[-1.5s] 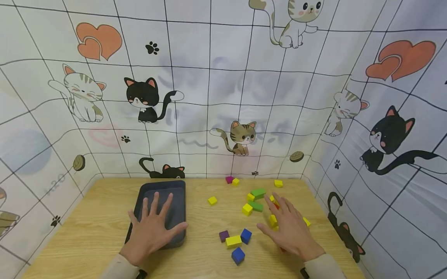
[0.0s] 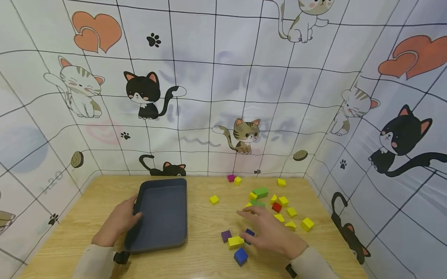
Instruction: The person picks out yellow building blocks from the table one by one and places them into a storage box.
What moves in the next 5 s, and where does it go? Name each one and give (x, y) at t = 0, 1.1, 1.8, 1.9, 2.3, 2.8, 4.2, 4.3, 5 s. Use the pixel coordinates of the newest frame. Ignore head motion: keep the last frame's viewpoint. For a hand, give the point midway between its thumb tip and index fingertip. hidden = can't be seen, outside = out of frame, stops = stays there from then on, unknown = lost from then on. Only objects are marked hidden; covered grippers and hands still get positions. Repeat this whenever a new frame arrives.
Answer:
long yellow rectangular block: (236, 242) (235, 242) (232, 242) (230, 242) (223, 233) (191, 224) (153, 240) stops
right hand: (241, 224) (231, 247) (230, 248) (230, 248) (220, 240) (191, 228) (162, 227) (167, 223) (199, 201)

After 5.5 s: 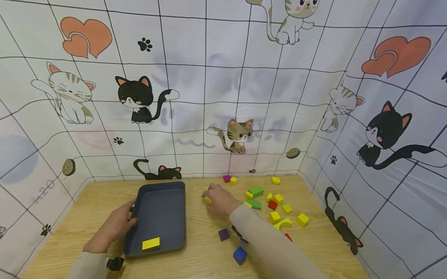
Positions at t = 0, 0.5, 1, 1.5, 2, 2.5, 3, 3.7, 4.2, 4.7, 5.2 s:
flat yellow square block: (209, 201) (209, 201) (207, 200) (201, 198) (186, 202) (173, 219) (170, 231) (172, 238) stops
right hand: (207, 202) (209, 204) (208, 202) (201, 199) (187, 204) (175, 221) (171, 235) (171, 239) (173, 226) (194, 203) (217, 187)

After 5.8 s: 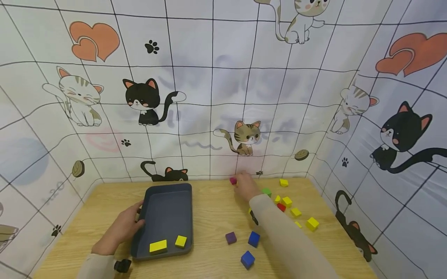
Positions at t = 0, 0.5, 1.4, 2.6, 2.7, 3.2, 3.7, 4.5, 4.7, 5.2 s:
small yellow cube: (239, 184) (238, 185) (230, 188) (180, 209) (176, 213) (155, 231) stops
right hand: (237, 184) (240, 187) (231, 190) (182, 210) (177, 214) (156, 233) (156, 232) (179, 219) (190, 214) (220, 204)

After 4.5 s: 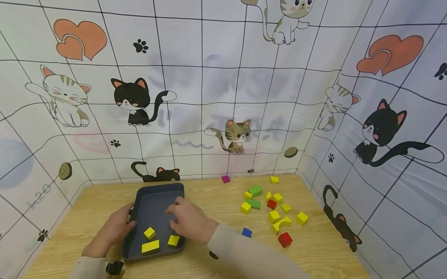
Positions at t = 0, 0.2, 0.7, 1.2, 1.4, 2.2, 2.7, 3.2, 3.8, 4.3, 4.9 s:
yellow cube: (246, 208) (246, 208) (246, 208) (246, 208) (246, 208) (242, 207) (240, 206) (231, 204) (215, 207) (200, 212) (181, 218)
right hand: (171, 218) (182, 213) (213, 202) (237, 202) (242, 203) (243, 210) (241, 209) (231, 207) (215, 210) (200, 214) (181, 219)

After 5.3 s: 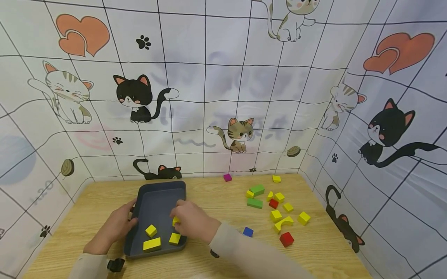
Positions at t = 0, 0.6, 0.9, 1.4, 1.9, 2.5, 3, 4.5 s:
small yellow block: (250, 194) (250, 194) (250, 194) (250, 194) hidden hidden (247, 194) (212, 192)
right hand: (176, 222) (176, 226) (177, 224) (197, 207) (228, 192) (249, 192) (249, 194) (213, 194)

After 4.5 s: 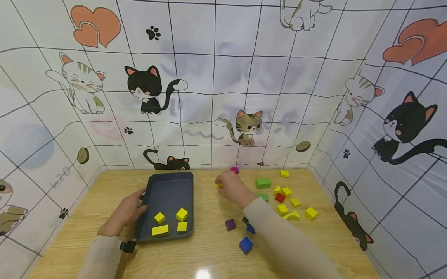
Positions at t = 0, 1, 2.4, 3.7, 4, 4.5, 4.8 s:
small yellow block: (219, 184) (170, 207) (177, 208) stops
short yellow block: (284, 174) (284, 174) (284, 174) (281, 174) (280, 178) (269, 172) (256, 171)
right hand: (220, 187) (171, 208) (230, 175) (284, 177) (283, 179) (270, 174) (256, 174)

